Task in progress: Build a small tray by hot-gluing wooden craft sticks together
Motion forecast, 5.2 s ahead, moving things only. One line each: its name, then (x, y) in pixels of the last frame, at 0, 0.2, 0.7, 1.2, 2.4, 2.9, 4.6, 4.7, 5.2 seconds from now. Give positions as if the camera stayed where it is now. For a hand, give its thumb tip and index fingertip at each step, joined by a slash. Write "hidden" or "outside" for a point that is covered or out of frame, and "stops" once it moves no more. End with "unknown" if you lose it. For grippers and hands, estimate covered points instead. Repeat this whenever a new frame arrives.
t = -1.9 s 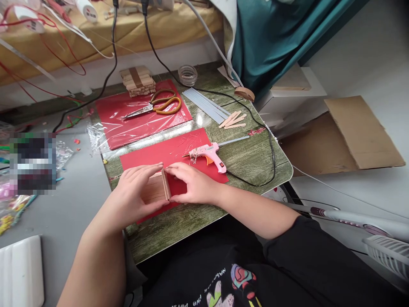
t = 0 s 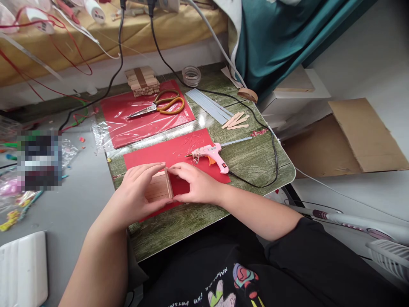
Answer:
left hand: (170, 197)/(166, 166) (170, 198)/(166, 165) (170, 198)/(165, 166) (171, 199)/(166, 166) (171, 195)/(166, 165) (171, 197)/(167, 165) (154, 207)/(150, 210) (154, 204)/(150, 207) (151, 206)/(155, 205)

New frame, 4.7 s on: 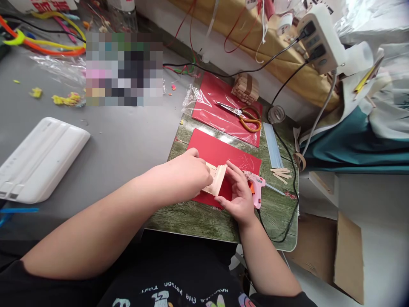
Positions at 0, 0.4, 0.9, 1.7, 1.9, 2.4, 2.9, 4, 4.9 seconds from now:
wooden craft-stick tray: (213, 178) (213, 179) (214, 178) (222, 177) (222, 177) (223, 177) (223, 177) (215, 181) (213, 180)
left hand: (203, 188)/(200, 189) (202, 189)/(205, 190) (201, 190)/(203, 188) (222, 178)/(215, 178) (223, 176)/(215, 176) (224, 177)/(217, 178) (225, 178)/(217, 178) (219, 176)/(211, 180) (217, 176)/(208, 179)
right hand: (214, 198)/(226, 167) (213, 198)/(226, 167) (219, 199)/(231, 168) (229, 185)/(226, 180) (231, 185)/(226, 181) (230, 184)/(225, 181) (230, 186)/(225, 183) (222, 184)/(219, 184) (220, 184)/(217, 183)

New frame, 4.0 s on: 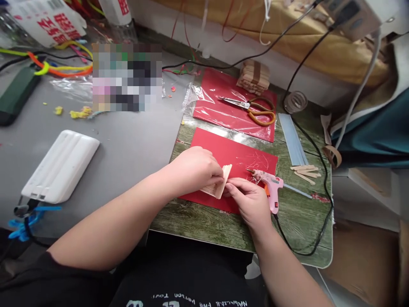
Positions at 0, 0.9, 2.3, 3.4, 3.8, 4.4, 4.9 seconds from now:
wooden craft-stick tray: (216, 182) (215, 182) (214, 182) (214, 181) (225, 183) (211, 170) (209, 170)
left hand: (222, 177)/(214, 182) (220, 177)/(211, 180) (218, 177)/(211, 182) (223, 173)/(216, 174) (222, 210)/(231, 163) (200, 191)/(211, 166) (198, 193)/(196, 193)
right hand: (225, 186)/(223, 186) (223, 185)/(221, 185) (224, 189)/(221, 185) (223, 190)/(220, 185) (233, 195)/(228, 189) (242, 195)/(241, 182) (230, 177)/(226, 175)

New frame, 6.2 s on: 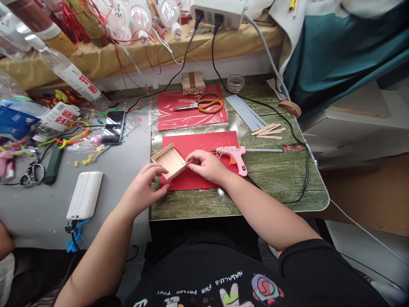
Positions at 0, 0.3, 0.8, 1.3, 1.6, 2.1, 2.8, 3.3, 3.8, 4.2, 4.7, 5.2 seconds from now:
left hand: (167, 184)/(168, 174) (168, 181)/(167, 177) (172, 175)/(172, 176) (171, 174)/(172, 177) (171, 173)/(172, 177) (176, 174)/(175, 174) (176, 173)/(175, 176) (173, 178)/(166, 159) (168, 185)/(156, 149) (162, 167)/(156, 144) (158, 160)/(159, 171) (159, 158)/(160, 154)
right hand: (187, 165)/(186, 164) (188, 165)/(188, 164) (188, 166)/(188, 166) (188, 166)/(187, 166) (187, 166)/(186, 167) (187, 169)/(186, 168) (187, 169)/(184, 170) (187, 170)/(184, 170) (187, 177)/(185, 176) (183, 184)/(178, 181) (192, 163)/(188, 145) (187, 168)/(186, 147)

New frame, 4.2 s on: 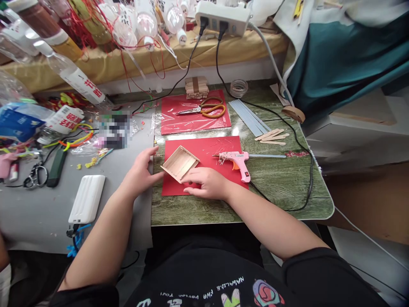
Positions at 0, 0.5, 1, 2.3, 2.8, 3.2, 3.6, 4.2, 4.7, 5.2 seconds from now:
wooden craft-stick tray: (180, 164) (180, 164) (176, 165) (175, 169) (176, 169) (174, 171) (174, 172) (176, 176) stops
wooden craft stick: hidden hidden hidden hidden hidden hidden (268, 135) (183, 164) stops
left hand: (165, 172)/(160, 149) (162, 165)/(162, 176) (162, 163)/(163, 159) (177, 155)/(174, 158) (176, 156)/(177, 156) (175, 156)/(175, 157) (174, 157)/(174, 158) (174, 159)/(177, 158) (174, 159)/(179, 159) (175, 159)/(180, 157)
right hand: (186, 190)/(181, 186) (195, 169)/(192, 151) (190, 173)/(189, 152) (191, 179)/(186, 171) (192, 180)/(186, 169) (279, 136)/(273, 135) (277, 139)/(277, 141) (187, 173)/(184, 168) stops

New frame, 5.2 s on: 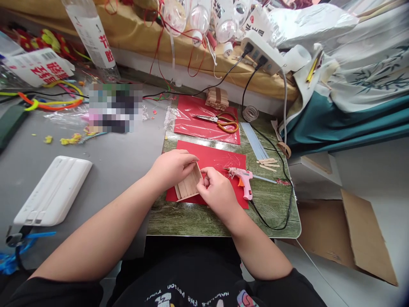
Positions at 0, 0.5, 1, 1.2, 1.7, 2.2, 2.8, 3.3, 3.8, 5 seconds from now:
wooden craft stick: (200, 172) (201, 172) (201, 171) (200, 171) (200, 172) (200, 172) (202, 175) (202, 175) (209, 182) (210, 183)
left hand: (194, 163)/(197, 162) (194, 163)/(195, 164) (193, 163)/(194, 164) (192, 164)/(194, 164) (193, 164)/(194, 165) (193, 164)/(193, 165) (193, 164)/(193, 165) (194, 165)/(192, 165) (194, 165)/(193, 167) (191, 167)/(188, 168)
right hand: (203, 182)/(200, 177) (203, 181)/(200, 176) (204, 181)/(200, 175) (204, 181)/(200, 176) (204, 182)/(200, 176) (204, 182)/(200, 176) (203, 182)/(200, 175) (202, 180)/(203, 184) (218, 184)/(220, 187) (239, 185)/(238, 177)

